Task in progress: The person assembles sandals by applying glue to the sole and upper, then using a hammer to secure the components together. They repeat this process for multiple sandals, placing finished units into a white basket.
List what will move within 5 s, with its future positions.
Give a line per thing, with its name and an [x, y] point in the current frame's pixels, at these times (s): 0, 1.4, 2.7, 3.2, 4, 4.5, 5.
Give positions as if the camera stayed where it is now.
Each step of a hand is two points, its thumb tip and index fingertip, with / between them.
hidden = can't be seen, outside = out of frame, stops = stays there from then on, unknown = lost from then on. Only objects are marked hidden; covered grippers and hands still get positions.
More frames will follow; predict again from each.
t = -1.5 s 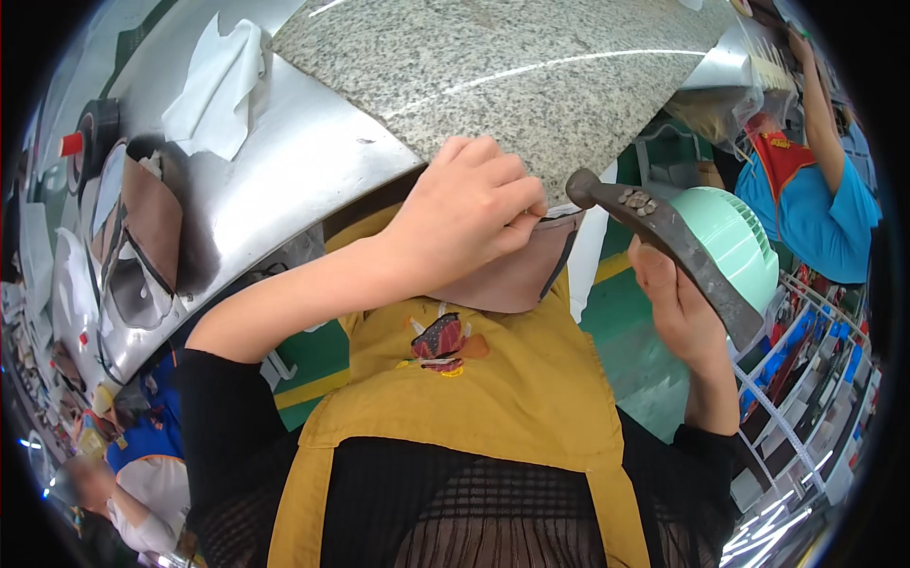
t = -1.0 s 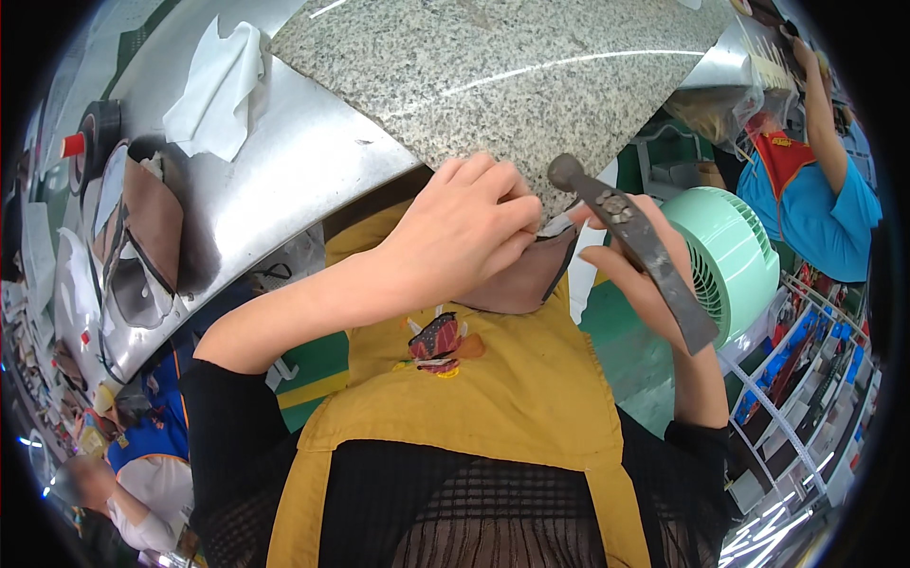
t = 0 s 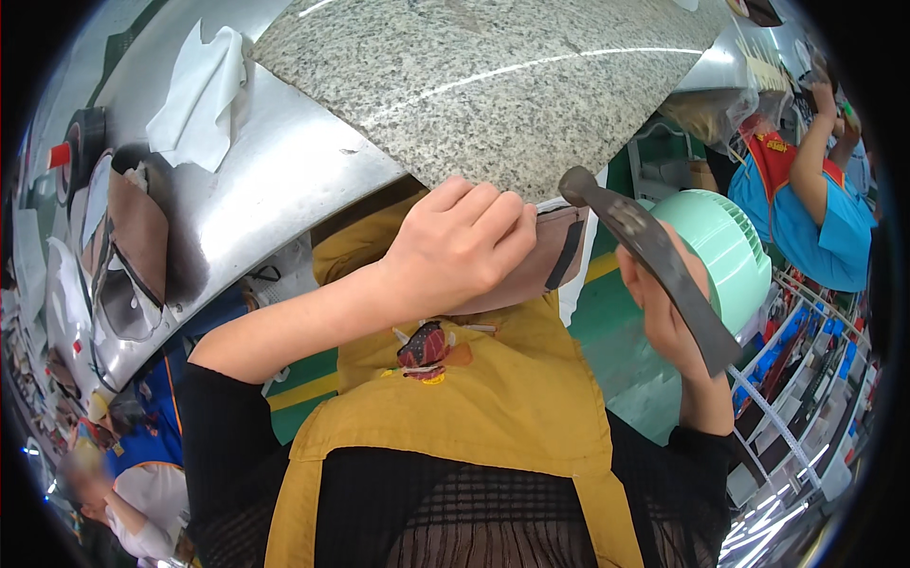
metal hammer with wooden handle: [636, 234] [599, 244] [569, 265] [582, 245] [584, 264] [589, 254] [611, 133]
brown shoe upper with black straps: [537, 263] [520, 268] [506, 275] [505, 270] [508, 281] [505, 272] [509, 268]
left hand: [495, 232]/[526, 210] [476, 238]/[499, 220] [473, 237]/[489, 224] [474, 231]/[485, 226] [479, 243]/[494, 235] [477, 234]/[489, 229] [479, 219]/[489, 216]
right hand: [626, 260]/[615, 227] [593, 271]/[578, 222] [570, 286]/[545, 235] [577, 274]/[554, 230] [584, 272]/[572, 239] [588, 276]/[571, 236] [599, 140]/[599, 107]

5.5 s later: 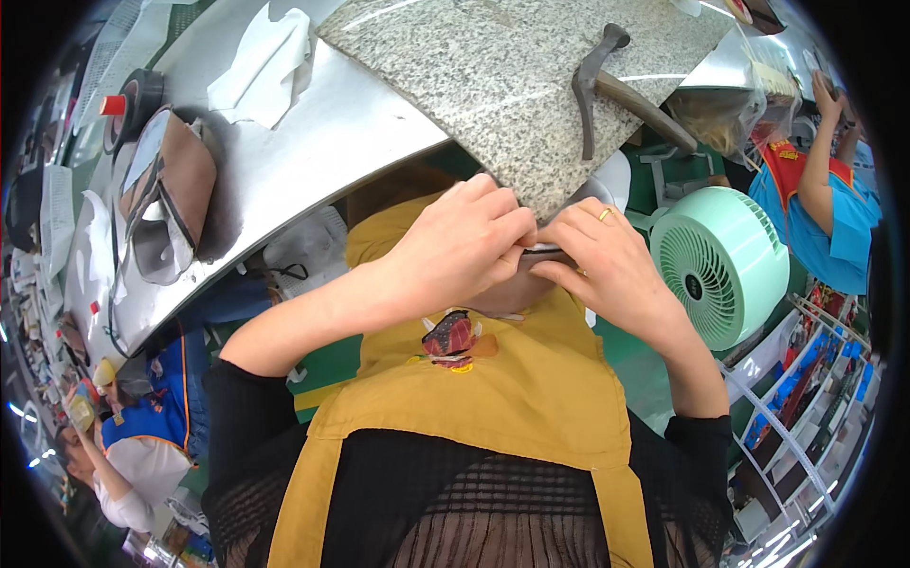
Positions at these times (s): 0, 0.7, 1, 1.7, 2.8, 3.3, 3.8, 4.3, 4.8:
metal hammer with wooden handle: [594, 80] [594, 80] [594, 80] [594, 80] [598, 77] [673, 181] [622, 205] [641, 180] [627, 191]
brown shoe upper with black straps: [518, 284] [495, 303] [508, 288] [536, 238] [539, 240] [533, 247] stops
left hand: [512, 245]/[518, 237] [496, 289]/[483, 257] [478, 281]/[488, 254] [517, 200]/[514, 193] [532, 206]/[563, 189] [522, 211]/[558, 188] [522, 201]/[540, 187] [519, 213]/[543, 197] [522, 209]/[540, 199]
right hand: [542, 267]/[546, 240] [566, 271]/[568, 255] [563, 257]/[562, 243] [586, 199]/[592, 190] [613, 101]/[620, 75] [646, 222]/[641, 187] [614, 240]/[607, 188] [627, 225]/[617, 186] [619, 221]/[608, 184]

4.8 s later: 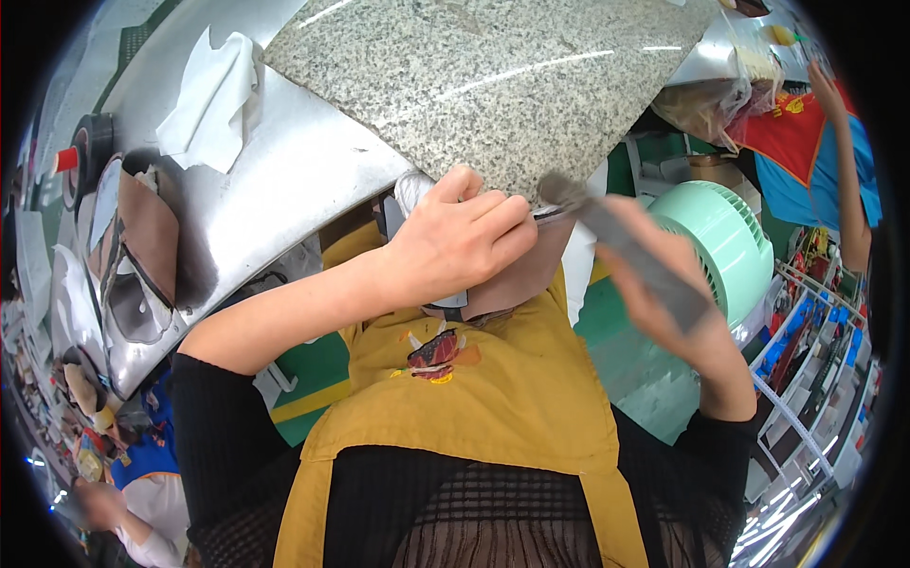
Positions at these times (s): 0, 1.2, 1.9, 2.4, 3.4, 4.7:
metal hammer with wooden handle: [611, 231] [583, 262] [580, 263] [599, 243] [607, 236] [547, 242]
brown shoe upper with black straps: [508, 280] [507, 276] [505, 274] [510, 266] [511, 270] [492, 263]
left hand: [500, 237]/[517, 226] [493, 235]/[507, 222] [489, 241]/[502, 230] [489, 236]/[507, 221] [481, 252]/[502, 235] [457, 254]/[471, 231]
right hand: [601, 253]/[590, 215] [583, 282]/[576, 236] [584, 265]/[567, 229] [593, 256]/[584, 225] [586, 264]/[572, 228] [552, 254]/[541, 226]

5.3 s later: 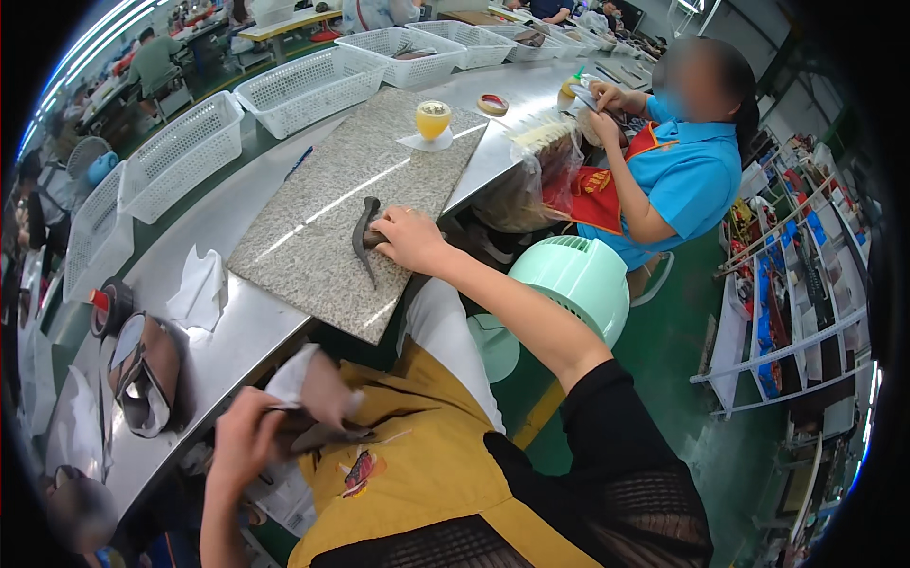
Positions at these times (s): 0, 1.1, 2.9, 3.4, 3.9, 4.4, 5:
metal hammer with wooden handle: [365, 237] [369, 183] stops
brown shoe upper with black straps: [318, 398] [257, 262] [296, 88] stops
left hand: [277, 412]/[276, 404] [199, 195]/[209, 204] [186, 357]/[192, 351] [83, 511]/[84, 518] unknown
right hand: [376, 251]/[376, 230] [546, 155]/[545, 150] [280, 202]/[265, 187] [304, 219]/[282, 205] [325, 210]/[305, 197] [350, 227]/[341, 210] [409, 202]/[395, 179]

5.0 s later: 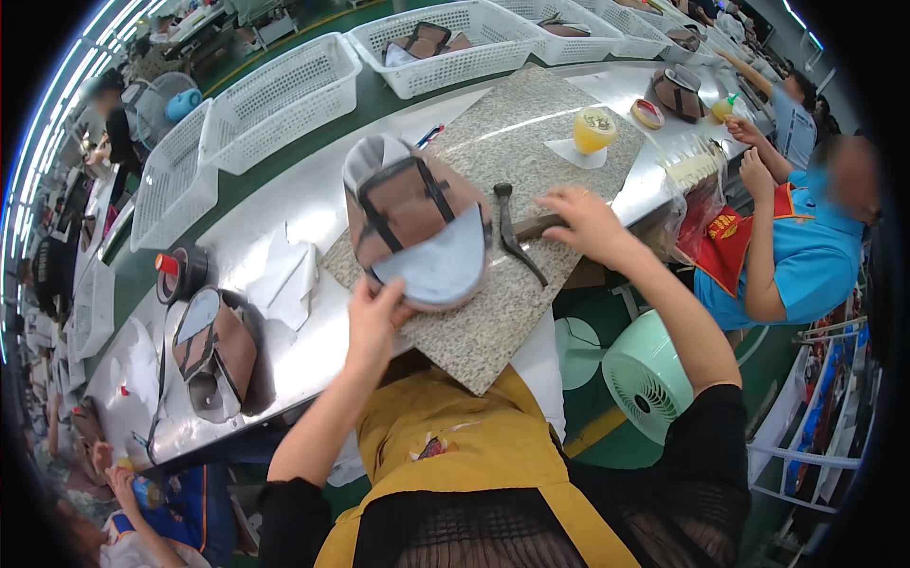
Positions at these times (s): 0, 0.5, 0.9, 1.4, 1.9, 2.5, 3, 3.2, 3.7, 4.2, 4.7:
brown shoe upper with black straps: [415, 227] [462, 275] [462, 275] [443, 284] [438, 291] [456, 298] [457, 293] [464, 296] [465, 293] [461, 290] [457, 289]
yellow glue bottle: [593, 131] [581, 127] [642, 131] [607, 199] [538, 197] [458, 208] [505, 251] [484, 222] [464, 204] [527, 259] [519, 249]
left hand: [397, 276]/[394, 270] [534, 171]/[543, 165] [552, 172]/[560, 166] [424, 250]/[437, 213] [424, 267]/[419, 226] [441, 279]/[445, 262] [451, 287]/[448, 265] stops
right hand: [552, 226]/[542, 196] [567, 137]/[572, 101] [635, 119]/[643, 105] [629, 170]/[595, 169] [554, 169]/[534, 172] [446, 226]/[443, 176] [494, 267]/[479, 217] [478, 239]/[463, 190] [455, 224]/[440, 172] [516, 280]/[500, 223] [509, 262]/[488, 210]

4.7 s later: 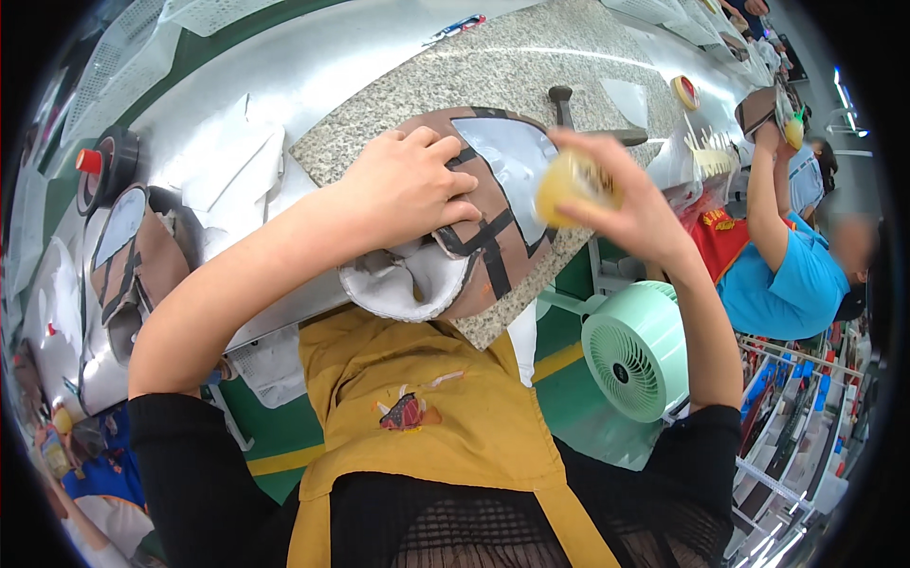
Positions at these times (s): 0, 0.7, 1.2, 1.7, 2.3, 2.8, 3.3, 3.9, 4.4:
brown shoe upper with black straps: [466, 213] [471, 214] [461, 211] [468, 214] [478, 218] [465, 210] [463, 206] [450, 207] [435, 204]
yellow glue bottle: [574, 189] [547, 113] [583, 227] [563, 200] [526, 97] [570, 198] [621, 129] [667, 141] [650, 96]
left hand: [466, 213]/[464, 181] [470, 210]/[467, 178] [466, 210]/[464, 178] [475, 224]/[471, 191] [473, 220]/[465, 189] [472, 210]/[467, 181] [468, 208]/[464, 180] [464, 206]/[468, 166] [379, 323]/[388, 284]
right hand: [559, 201]/[550, 130] [528, 135]/[522, 69] [573, 248]/[579, 169] [546, 219]/[553, 150] [510, 118]/[512, 54] [551, 229]/[552, 155] [607, 133]/[620, 79] [664, 135]/[665, 99] [630, 86]/[658, 67]

